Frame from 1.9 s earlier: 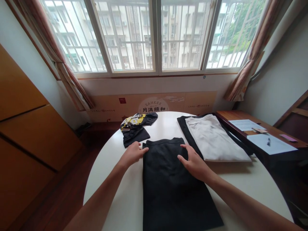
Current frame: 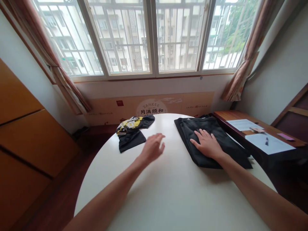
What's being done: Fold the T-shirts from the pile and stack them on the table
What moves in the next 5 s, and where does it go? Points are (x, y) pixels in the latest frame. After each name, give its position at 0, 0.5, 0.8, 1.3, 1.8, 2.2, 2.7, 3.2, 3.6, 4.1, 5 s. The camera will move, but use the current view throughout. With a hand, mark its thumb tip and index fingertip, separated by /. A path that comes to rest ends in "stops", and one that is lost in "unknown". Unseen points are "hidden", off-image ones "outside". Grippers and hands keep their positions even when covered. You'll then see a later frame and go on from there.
black T-shirt with yellow and white print: (133, 131) (137, 133) (153, 162) (160, 173) (161, 167) (158, 167) (154, 154) (165, 148) (162, 148) (165, 148) (160, 156)
left hand: (163, 146)/(165, 139) (150, 152)/(152, 153) (180, 198)/(184, 199) (138, 151)/(137, 151) (128, 144)/(126, 146) (130, 144)/(128, 146) (132, 139)/(127, 145) (168, 170)/(163, 163) (150, 139)/(148, 147) (132, 138)/(131, 142) (154, 150)/(158, 133)
right hand: (192, 140)/(195, 132) (193, 140)/(195, 133) (192, 140)/(195, 133) (173, 175)/(169, 169) (181, 149)/(179, 149) (173, 195)/(166, 154) (186, 143)/(184, 146) (205, 133)/(197, 130) (182, 153)/(183, 146) (206, 130)/(203, 132) (184, 149)/(178, 145)

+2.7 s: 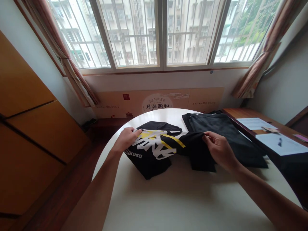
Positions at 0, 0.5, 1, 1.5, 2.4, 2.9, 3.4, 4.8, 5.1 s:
black T-shirt with yellow and white print: (164, 146) (176, 140) (173, 140) (175, 141) (172, 148) (163, 147) (166, 153) (157, 143) (156, 142)
left hand: (142, 130)/(136, 136) (178, 162)/(173, 155) (162, 130)/(160, 138) (141, 130)/(140, 133) (165, 142)/(170, 124) (150, 128)/(147, 134) (142, 130)/(137, 133) (125, 128)/(120, 128) (139, 137)/(137, 132)
right hand: (198, 136)/(196, 139) (220, 127)/(210, 124) (192, 147)/(193, 140) (220, 124)/(216, 127) (199, 142)/(190, 138) (188, 153)/(185, 141) (210, 142)/(203, 127) (198, 102)/(202, 99) (172, 148)/(170, 136)

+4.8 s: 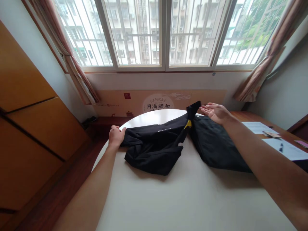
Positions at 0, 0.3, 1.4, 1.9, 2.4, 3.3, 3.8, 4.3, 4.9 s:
black T-shirt with yellow and white print: (156, 144) (156, 144) (169, 161) (163, 179) (163, 181) (164, 172) (163, 167) stops
left hand: (125, 128)/(120, 128) (138, 138)/(137, 132) (153, 178)/(158, 145) (115, 229)/(133, 193) (114, 184)/(114, 187) (148, 129)/(150, 127) (149, 127)/(150, 126) (152, 128)/(150, 131) (144, 121)/(145, 121)
right hand: (200, 104)/(204, 102) (172, 150)/(170, 139) (174, 189)/(172, 159) (171, 190)/(172, 158) (183, 133)/(186, 128) (214, 125)/(217, 129) (171, 129)/(171, 127) (173, 131)/(176, 131) (174, 126)/(173, 124)

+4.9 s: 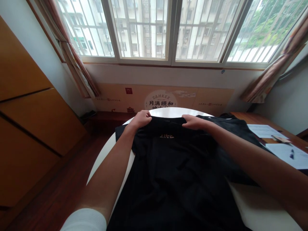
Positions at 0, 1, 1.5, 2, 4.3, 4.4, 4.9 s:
black T-shirt with yellow and white print: (173, 173) (172, 175) (173, 173) (173, 172) (174, 196) (174, 196) (166, 187)
left hand: (150, 119)/(151, 119) (140, 121)/(134, 118) (148, 122)/(141, 116) (150, 124)/(139, 118) outside/(148, 205) outside/(132, 214) (134, 137)/(132, 130)
right hand: (184, 127)/(182, 125) (173, 135)/(177, 126) (203, 125)/(212, 120) (216, 112)/(216, 110) outside outside outside/(203, 197)

